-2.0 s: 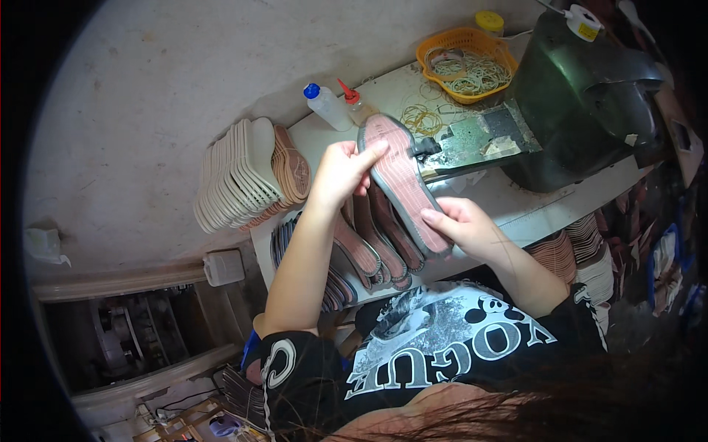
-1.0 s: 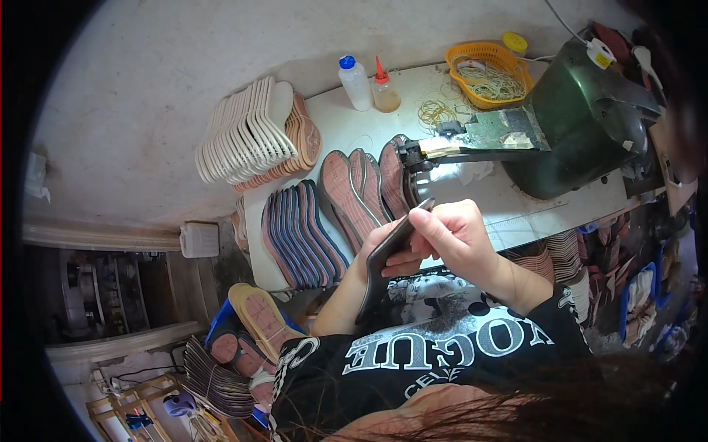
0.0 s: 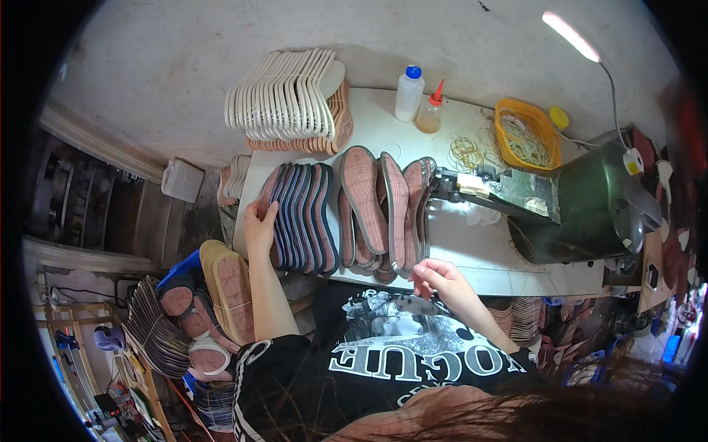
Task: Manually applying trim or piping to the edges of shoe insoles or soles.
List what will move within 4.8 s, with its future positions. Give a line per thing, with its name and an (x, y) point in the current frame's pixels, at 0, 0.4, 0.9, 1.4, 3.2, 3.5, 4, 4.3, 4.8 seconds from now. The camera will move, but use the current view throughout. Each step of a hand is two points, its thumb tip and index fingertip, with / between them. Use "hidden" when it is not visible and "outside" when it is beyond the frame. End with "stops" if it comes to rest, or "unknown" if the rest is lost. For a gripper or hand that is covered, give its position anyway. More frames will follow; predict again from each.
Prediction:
pink insole with dark gray trim: (267, 204) (266, 222) (402, 221) (440, 244) (442, 194) (456, 193) (456, 165) (450, 169) (434, 167)
left hand: (271, 205)/(260, 201) (259, 209)/(232, 194) (391, 208)/(390, 185) (436, 220)/(447, 212) (427, 152)/(427, 150) (450, 149)/(451, 149) (456, 144)/(445, 112) (456, 167)/(455, 154) (454, 172)/(440, 159)
right hand: (419, 268)/(412, 282) (421, 269)/(413, 280) (427, 255)/(428, 242) (444, 247)/(450, 218) (456, 250)/(440, 257) (468, 243)/(447, 250) (469, 200)/(447, 200) (470, 187)/(445, 189) (476, 183)/(447, 190)

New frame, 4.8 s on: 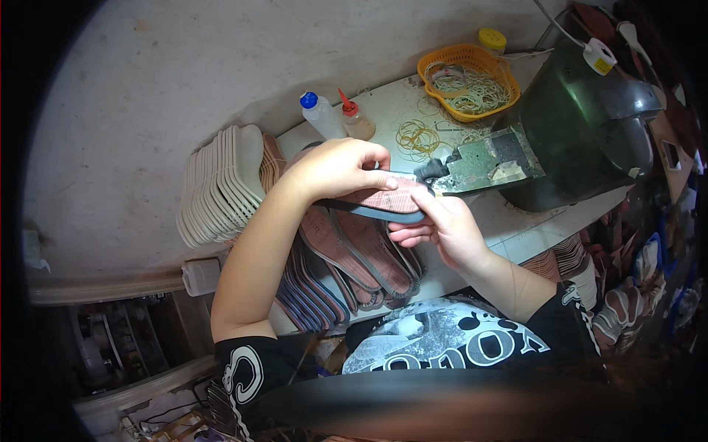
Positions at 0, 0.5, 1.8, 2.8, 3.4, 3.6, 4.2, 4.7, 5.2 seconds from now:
pink insole with dark gray trim: (371, 194) (365, 210) (427, 248) (395, 194) (387, 181) (382, 184) (383, 237) (415, 230) (401, 206)
left hand: (393, 187)/(376, 178) (392, 189)/(372, 191) (405, 183)/(397, 216) (401, 183)/(393, 172) (395, 184)/(399, 146) (392, 182)/(388, 161) (403, 204)/(371, 218) (401, 203)/(385, 225) (386, 159)/(370, 182)
right hand: (421, 189)/(398, 207) (417, 188)/(399, 197) (435, 239)/(423, 236) (410, 237)/(401, 236) (409, 209)/(394, 217) (412, 199)/(394, 212) (407, 216)/(396, 211) (409, 235)/(402, 223) (419, 241)/(414, 245)

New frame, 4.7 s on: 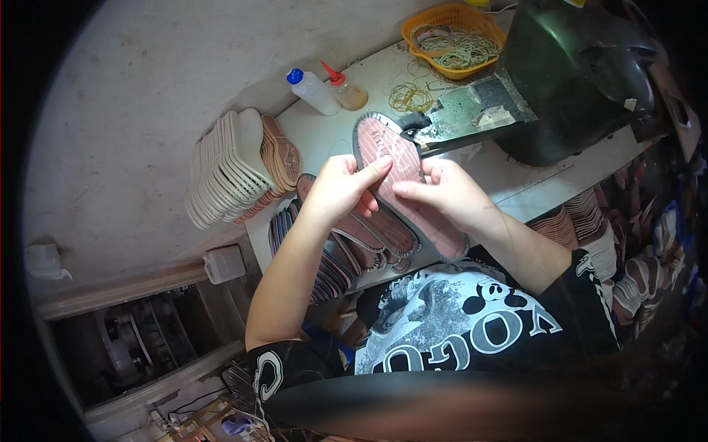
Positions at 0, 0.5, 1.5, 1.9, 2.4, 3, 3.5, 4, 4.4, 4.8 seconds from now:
pink insole with dark gray trim: (407, 186) (390, 162) (362, 202) stops
pink insole with dark gray trim: hidden hidden (281, 236) (360, 182) (401, 215) (398, 185) (404, 163) (388, 139) (377, 143) (363, 150)
left hand: (389, 159)/(378, 183) (373, 118)/(361, 144) (304, 269)/(255, 260) (406, 236)/(313, 189) (366, 185)/(374, 160) (370, 168)/(361, 158) (365, 129)/(364, 130) (369, 96)/(345, 86) (387, 141)/(377, 127) (385, 145)/(368, 134)
right hand: (401, 190)/(395, 180) (412, 196)/(410, 202) (389, 276)/(387, 249) (389, 204)/(381, 188) (452, 182)/(393, 166) (410, 165)/(418, 181) (439, 170)/(435, 183) (414, 169)/(402, 185) (402, 149)/(388, 167) (402, 146)/(386, 169)

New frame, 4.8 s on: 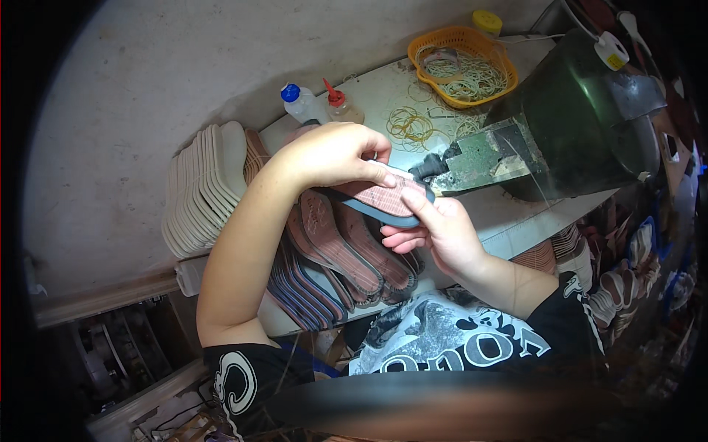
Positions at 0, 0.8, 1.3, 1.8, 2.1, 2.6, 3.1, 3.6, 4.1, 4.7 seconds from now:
pink insole with dark gray trim: (367, 190) (353, 212) (378, 258) (433, 232) (401, 199) (384, 187) (377, 179) (353, 223) (408, 236) (405, 201)
left hand: (391, 187)/(371, 170) (391, 190)/(359, 187) (397, 189)/(387, 211) (403, 171)/(379, 207) (376, 143)/(365, 171) (389, 174)/(370, 160) (383, 168)/(374, 149) (376, 206)/(358, 205) (409, 213)/(395, 232) (387, 168)/(370, 182)
right hand: (412, 191)/(390, 211) (417, 188)/(395, 200) (413, 194)/(404, 206) (451, 279)/(440, 270) (419, 232)/(408, 225) (402, 240)/(393, 245) (410, 200)/(390, 213) (411, 193)/(394, 212) (409, 254)/(400, 232) (435, 239)/(425, 238)

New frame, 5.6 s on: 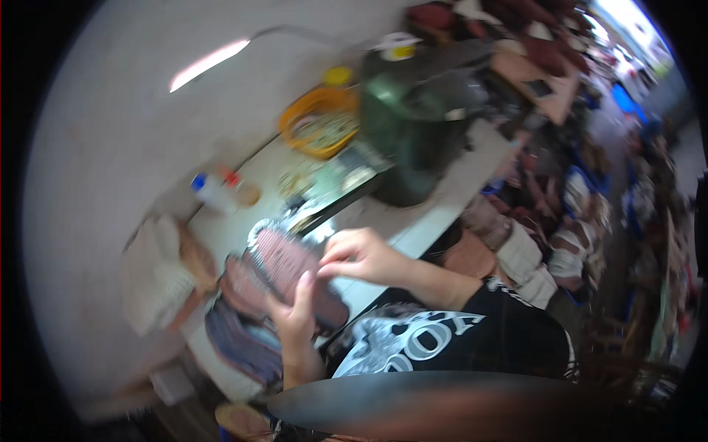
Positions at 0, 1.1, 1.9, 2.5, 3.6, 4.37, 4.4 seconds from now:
pink insole with dark gray trim: (292, 271) (272, 283) (294, 255) (253, 269) (269, 313) (243, 370) (245, 379)
left hand: (304, 276)/(281, 257) (279, 272)/(251, 267) (261, 235)/(260, 234) (210, 249)/(224, 227) (245, 297)/(259, 267) (305, 353)/(287, 328) (309, 354)/(289, 331)
right hand: (327, 275)/(326, 268) (298, 277)/(303, 273) (328, 278)/(321, 282) (281, 275)/(271, 293) (314, 375)/(308, 347) (309, 339)/(292, 320) (309, 339)/(292, 321)

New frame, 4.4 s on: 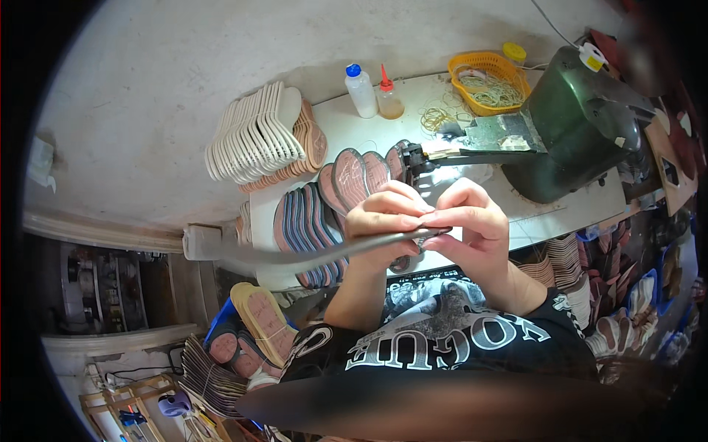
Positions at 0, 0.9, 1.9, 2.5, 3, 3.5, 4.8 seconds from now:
pink insole with dark gray trim: (332, 251) (327, 182) (344, 165) (341, 164) (341, 156) (397, 134) (369, 123)
left hand: (415, 261)/(416, 228) (416, 199)/(409, 180) (417, 192)/(406, 175) (416, 184)/(407, 175) (410, 181)/(405, 171) (408, 138)/(404, 136) (376, 121)/(385, 125)
right hand: (426, 248)/(427, 219) (444, 206)/(452, 202) (439, 189)/(445, 192) (445, 186)/(449, 181) (455, 173)/(455, 175) (434, 181)/(421, 195) (446, 164)/(434, 179)

